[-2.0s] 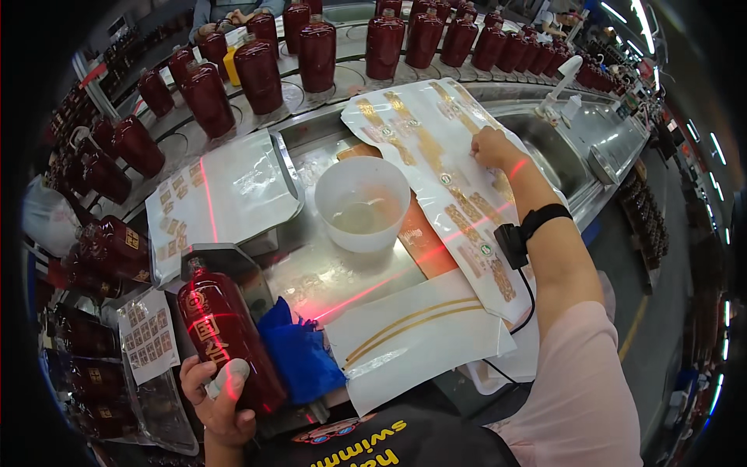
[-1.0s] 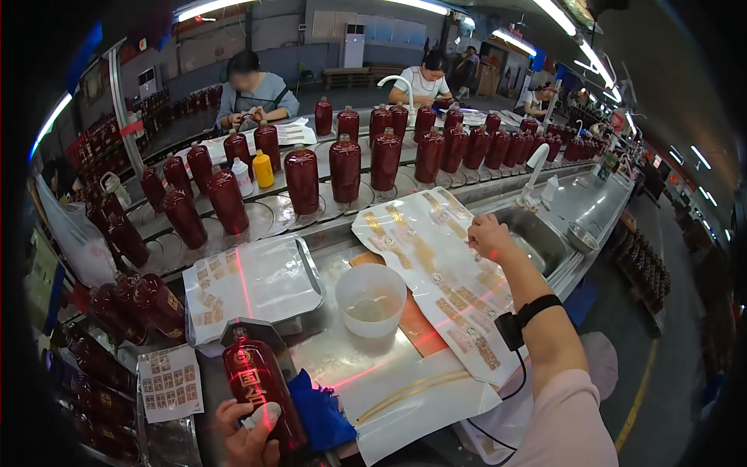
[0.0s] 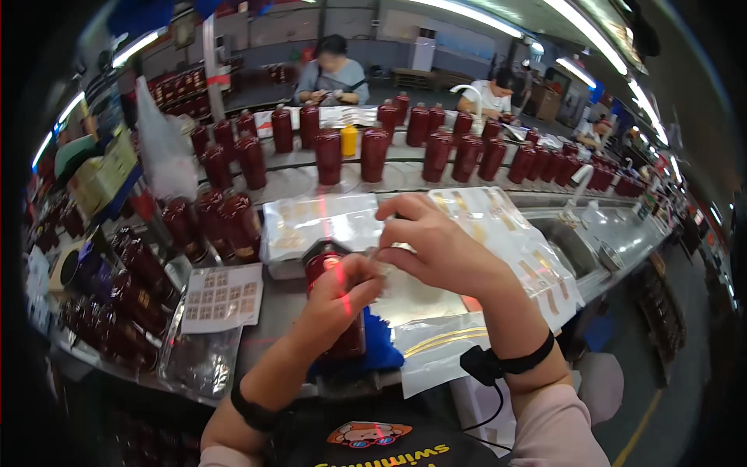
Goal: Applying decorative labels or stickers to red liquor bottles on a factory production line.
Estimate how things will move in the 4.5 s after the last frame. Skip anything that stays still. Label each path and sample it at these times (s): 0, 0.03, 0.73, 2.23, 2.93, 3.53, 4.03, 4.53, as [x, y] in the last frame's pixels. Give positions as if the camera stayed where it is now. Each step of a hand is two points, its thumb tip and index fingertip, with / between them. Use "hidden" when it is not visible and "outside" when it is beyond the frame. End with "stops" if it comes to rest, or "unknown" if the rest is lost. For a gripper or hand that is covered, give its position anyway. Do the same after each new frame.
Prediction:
wide gold decal with green emblem: [379, 271] [384, 276] [359, 302] [344, 324] [338, 321] stops
left hand: [380, 288]/[380, 276] [383, 287]/[382, 282] [344, 314]/[368, 289] [312, 324]/[310, 330] [307, 314]/[304, 326] stops
right hand: [387, 257]/[392, 247] [385, 259]/[391, 250] [376, 322]/[384, 287] [385, 319]/[390, 322] [374, 315]/[380, 317] stops

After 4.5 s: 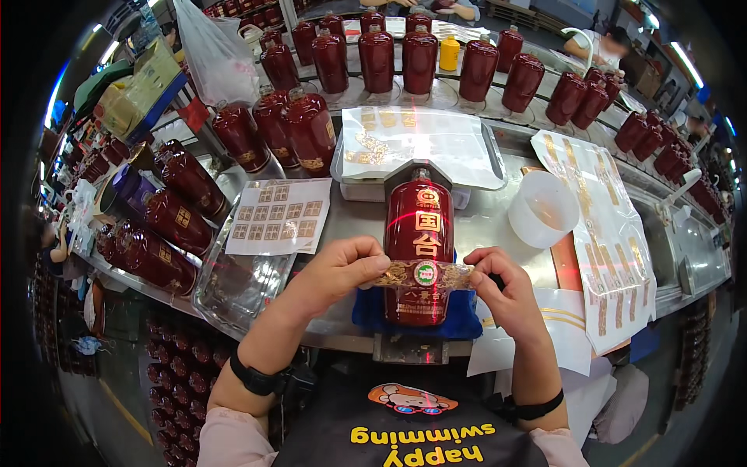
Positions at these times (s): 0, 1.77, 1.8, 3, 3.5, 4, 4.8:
green squeegee card: [496, 280] hidden hidden [413, 309] [428, 350] [427, 350] hidden
left hand: [387, 262]/[380, 274] [408, 282]/[380, 234] [408, 283]/[380, 234] [412, 337]/[377, 251] [414, 327]/[376, 248] [407, 325]/[376, 251] [407, 286]/[379, 227]
right hand: [473, 276]/[476, 282] [442, 308]/[435, 271] [442, 308]/[435, 271] [436, 330]/[423, 319] [445, 369]/[441, 349] [442, 364]/[435, 344] [471, 309]/[449, 269]

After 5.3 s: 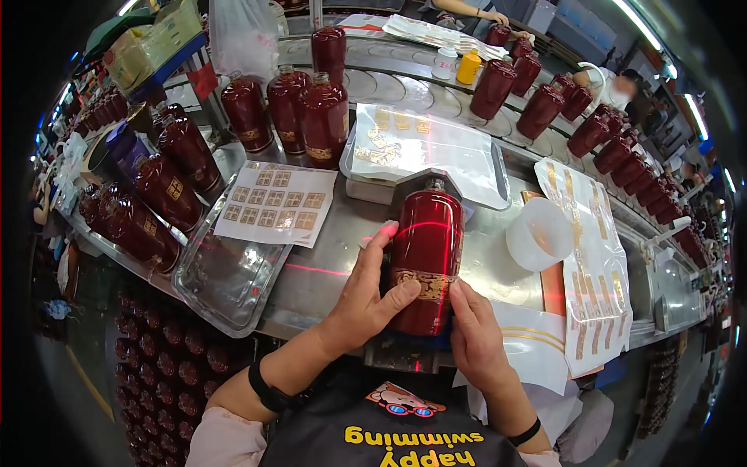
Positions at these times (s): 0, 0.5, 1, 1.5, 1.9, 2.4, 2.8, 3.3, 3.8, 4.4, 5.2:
wide gold decal with green emblem: [425, 286] [426, 286] [442, 287] [429, 285] [430, 284] [414, 278] [437, 284] [432, 283] [417, 283] [428, 286] [434, 286]
green squeegee card: hidden hidden hidden hidden hidden hidden hidden hidden [462, 298] [483, 293] [469, 309]
left hand: [412, 285]/[389, 229] [397, 272]/[392, 240] [423, 345]/[422, 281] [397, 278]/[384, 247] [397, 276]/[385, 246] [449, 350]/[449, 291] [427, 334]/[411, 264] [422, 337]/[393, 253] [416, 336]/[389, 254] [416, 336]/[403, 263] [419, 329]/[413, 264]
right hand: [462, 327]/[448, 286] [464, 328]/[448, 286] [465, 326]/[452, 287] [468, 318]/[455, 284] [466, 325]/[453, 287] [466, 325]/[453, 287] [467, 319]/[456, 285] [463, 328]/[448, 289] [463, 302]/[461, 287] [463, 292]/[465, 295] [477, 289]/[478, 278]

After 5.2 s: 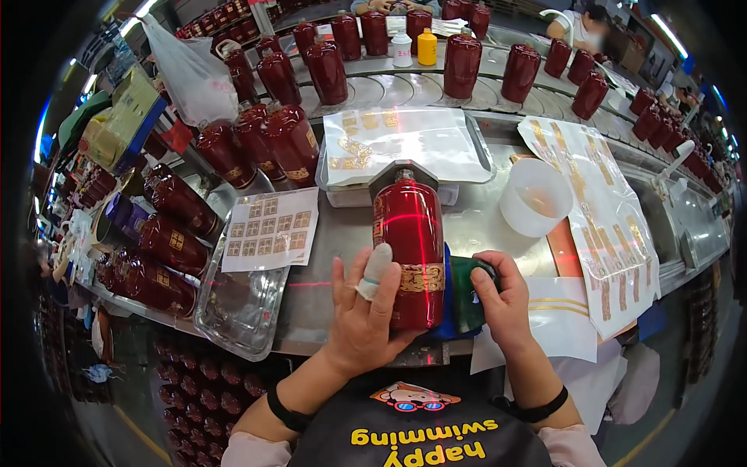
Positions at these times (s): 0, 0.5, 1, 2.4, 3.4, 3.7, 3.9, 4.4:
wide gold decal with green emblem: [420, 278] [414, 279] [425, 278] [404, 273] [405, 273] [419, 277] [407, 274] [408, 275]
green squeegee card: [469, 292] [464, 299] [461, 302] [463, 301] [470, 285] [451, 318] [480, 285] [486, 261]
left hand: [420, 323]/[388, 262] [416, 334]/[392, 265] [430, 338]/[416, 270] [435, 341]/[427, 289] [426, 326]/[438, 292] [412, 325]/[416, 292] [416, 326]/[435, 295] [420, 325]/[420, 297]
right hand: [472, 271]/[473, 258] [463, 281]/[464, 266] [460, 286]/[460, 269] [462, 283]/[464, 268] [462, 279]/[470, 256] [452, 324]/[451, 310] [473, 283]/[479, 268] [464, 262]/[471, 248]

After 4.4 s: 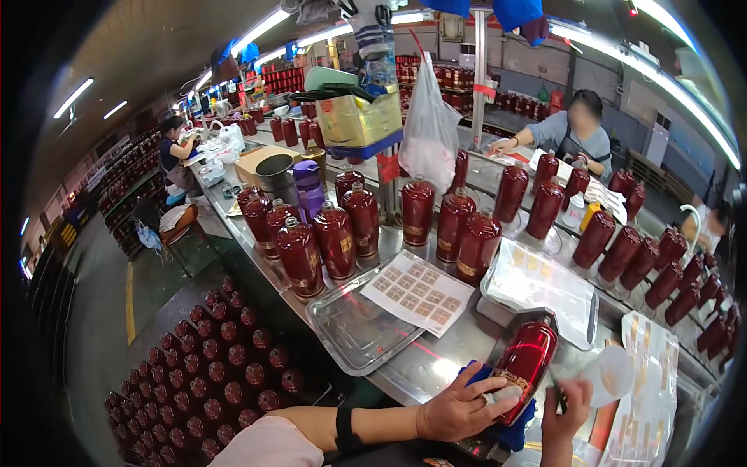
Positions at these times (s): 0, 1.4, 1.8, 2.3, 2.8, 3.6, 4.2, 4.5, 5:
green squeegee card: [560, 399] [562, 378] [529, 408] [522, 393] [538, 393] [535, 384] [550, 378] [523, 394] [526, 390]
left hand: [492, 420]/[514, 398] [491, 427]/[503, 359] [487, 425]/[498, 359] [485, 422]/[499, 357] stops
right hand: [546, 393]/[557, 385] [541, 394]/[555, 377] [523, 409]/[531, 394] [518, 416]/[524, 398] [521, 415]/[532, 390] [525, 401]/[532, 379] [536, 389]/[546, 368] [519, 418]/[524, 396] [524, 411]/[531, 388]

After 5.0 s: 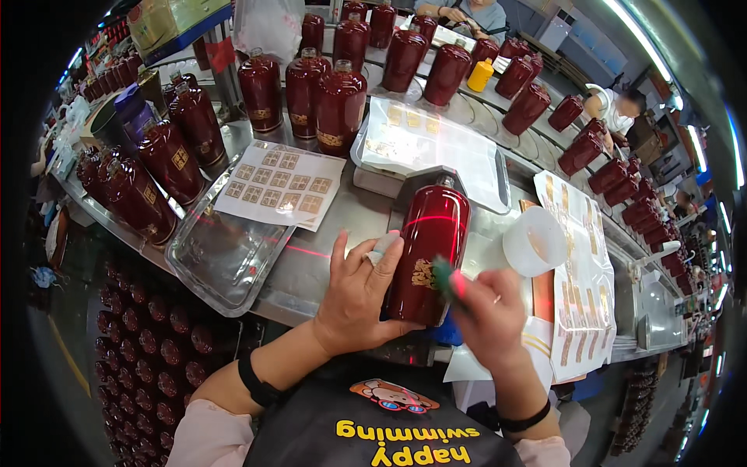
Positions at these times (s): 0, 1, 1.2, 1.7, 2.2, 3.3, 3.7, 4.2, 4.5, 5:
green squeegee card: [446, 281] [475, 283] [429, 342] [443, 347] [492, 320] [510, 321] [520, 322] hidden hidden hidden
thin gold decal strip: [537, 339] [537, 339] [537, 339] [537, 339] [537, 339] [493, 329] [459, 337] [424, 319] [416, 316] [428, 318]
left hand: [416, 328]/[393, 239] [425, 326]/[400, 235] [414, 327]/[393, 239] [411, 331]/[397, 254] [377, 329]/[391, 303] [389, 316]/[408, 279] [408, 333]/[416, 280] [402, 314]/[391, 308] [385, 306]/[375, 297] [405, 306]/[386, 268]
right hand: [451, 307]/[453, 280] [466, 294]/[479, 272] [448, 342]/[450, 321] [447, 343]/[455, 323] [500, 315]/[506, 300] [510, 339]/[515, 336] [483, 353]/[485, 348] [448, 327]/[452, 323] [448, 327]/[451, 325] [455, 325]/[455, 325]

